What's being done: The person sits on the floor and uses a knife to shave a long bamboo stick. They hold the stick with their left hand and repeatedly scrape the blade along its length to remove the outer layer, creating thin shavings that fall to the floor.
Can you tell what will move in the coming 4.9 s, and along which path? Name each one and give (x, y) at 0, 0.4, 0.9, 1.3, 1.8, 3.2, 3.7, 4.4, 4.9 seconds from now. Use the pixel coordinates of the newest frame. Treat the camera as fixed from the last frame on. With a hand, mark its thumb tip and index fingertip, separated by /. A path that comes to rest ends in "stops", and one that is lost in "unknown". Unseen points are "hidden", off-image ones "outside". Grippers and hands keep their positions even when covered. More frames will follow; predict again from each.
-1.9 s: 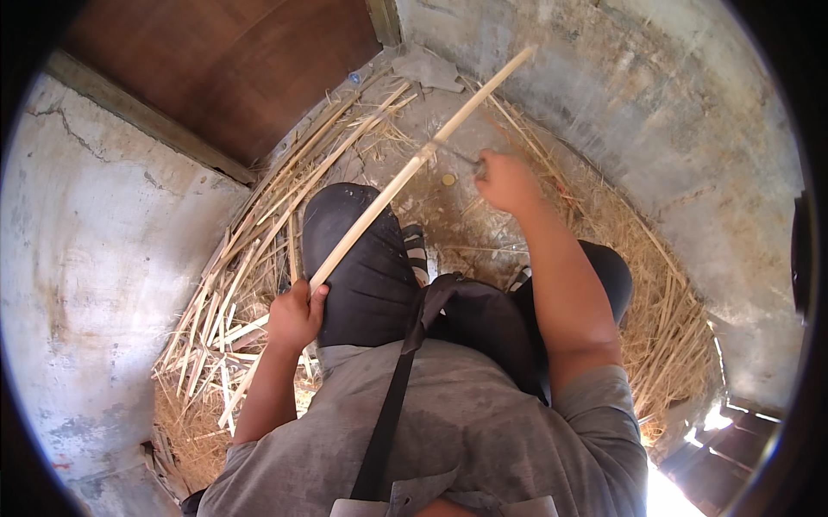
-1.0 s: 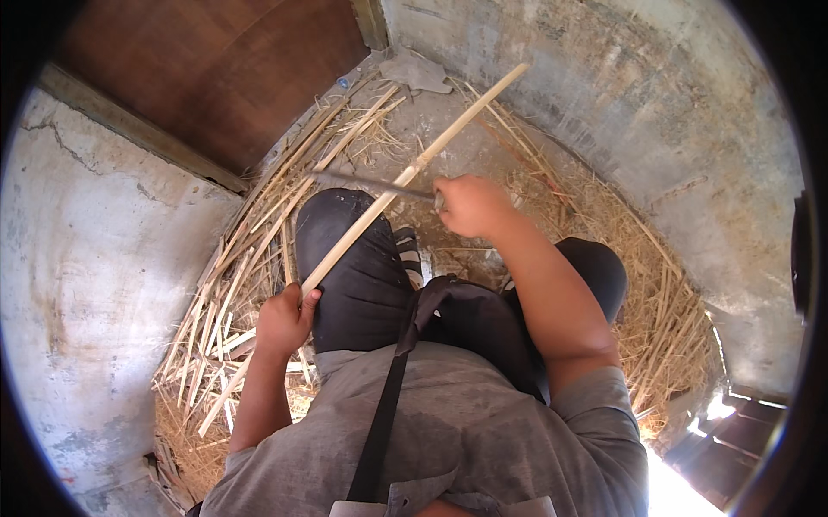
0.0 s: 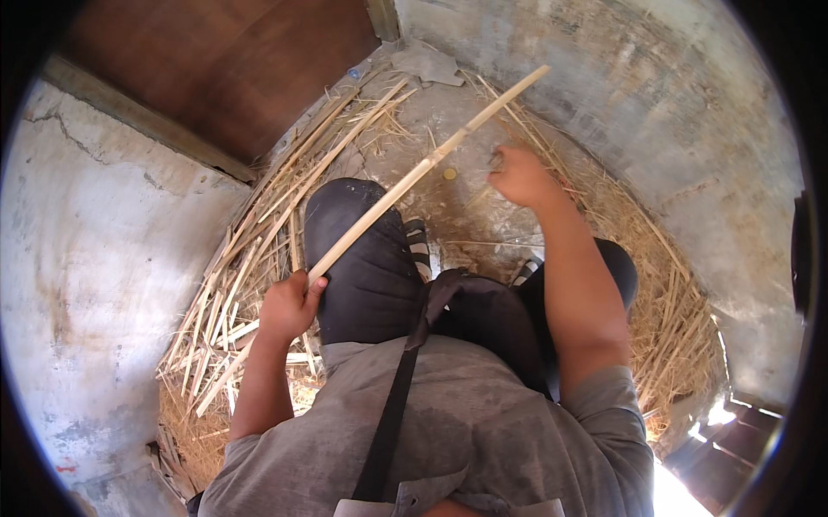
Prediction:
long knife with wooden handle: (486, 146) (471, 152) (441, 172) (404, 184) (402, 186) (477, 123) (460, 156) (478, 118) (481, 131)
right hand: (490, 176)/(494, 158) (481, 183)/(480, 168) (463, 193)/(462, 175) (458, 205)/(451, 183) (457, 207)/(454, 186) (485, 171)/(493, 158) (470, 186)/(473, 170) (491, 173)/(498, 158) (492, 174)/(503, 156)

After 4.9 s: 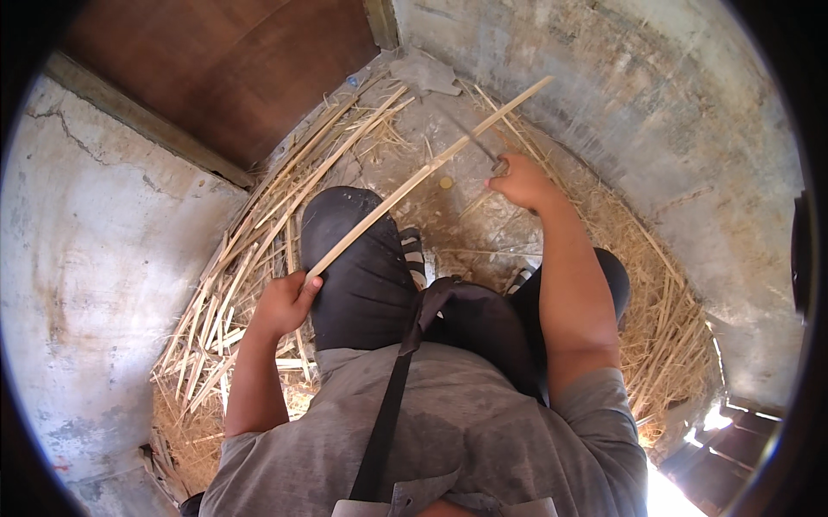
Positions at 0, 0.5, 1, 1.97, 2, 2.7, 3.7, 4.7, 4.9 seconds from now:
long knife with wooden handle: (476, 141) (432, 148) (431, 160) (484, 121) (484, 120) (469, 142) (475, 131) (434, 160) (461, 133)
right hand: (487, 184)/(497, 166) (466, 196)/(478, 182) (460, 203)/(472, 183) (484, 167)/(499, 165) (480, 170)/(495, 168) (473, 189)/(481, 180) (476, 179)/(484, 172) (460, 210)/(466, 197) (472, 188)/(477, 175)

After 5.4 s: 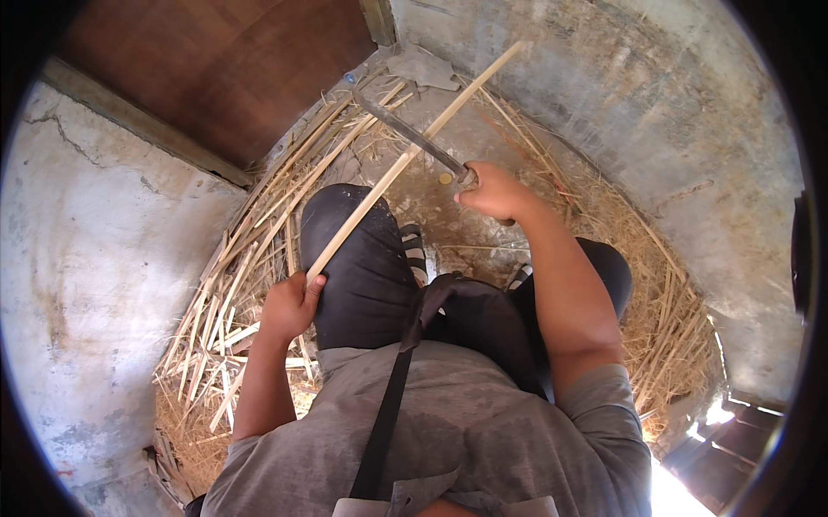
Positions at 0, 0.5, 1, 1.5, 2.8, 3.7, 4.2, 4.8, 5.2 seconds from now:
long knife with wooden handle: (428, 146) (432, 156) (420, 160) (439, 147) (450, 155) (457, 153) (419, 161) (438, 161) (413, 175)
right hand: (457, 198)/(462, 183) (463, 193)/(463, 173) (465, 196)/(466, 179) (476, 187)/(475, 170) (474, 186)/(473, 169) (481, 183)/(479, 168) (467, 192)/(464, 173) (469, 191)/(465, 172) (458, 201)/(453, 183)

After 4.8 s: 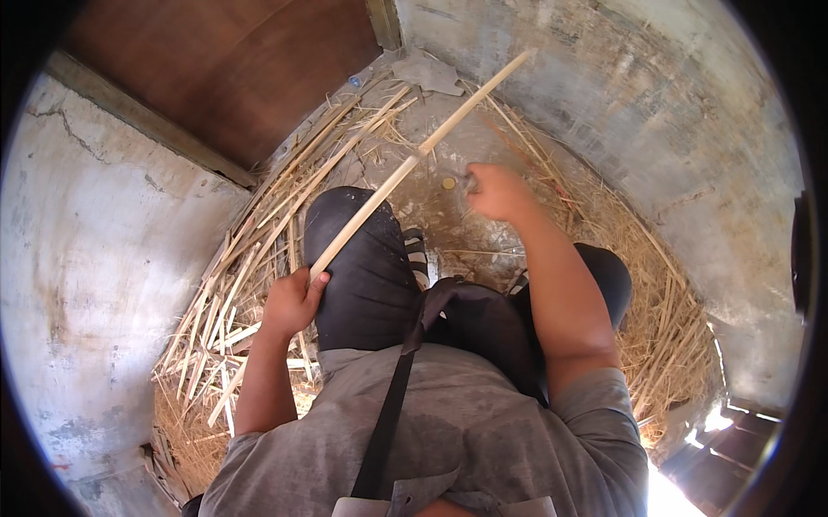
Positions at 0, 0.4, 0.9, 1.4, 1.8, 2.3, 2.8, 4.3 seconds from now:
long knife with wooden handle: (442, 165) (418, 179) (461, 159) (484, 144) (427, 162) (413, 160) (425, 154) (475, 152)
right hand: (473, 196)/(469, 177) (462, 206)/(457, 188) (486, 189)/(482, 171) (495, 182)/(496, 165) (472, 196)/(470, 179) (462, 200)/(458, 180) (472, 194)/(470, 176) (490, 183)/(489, 166)

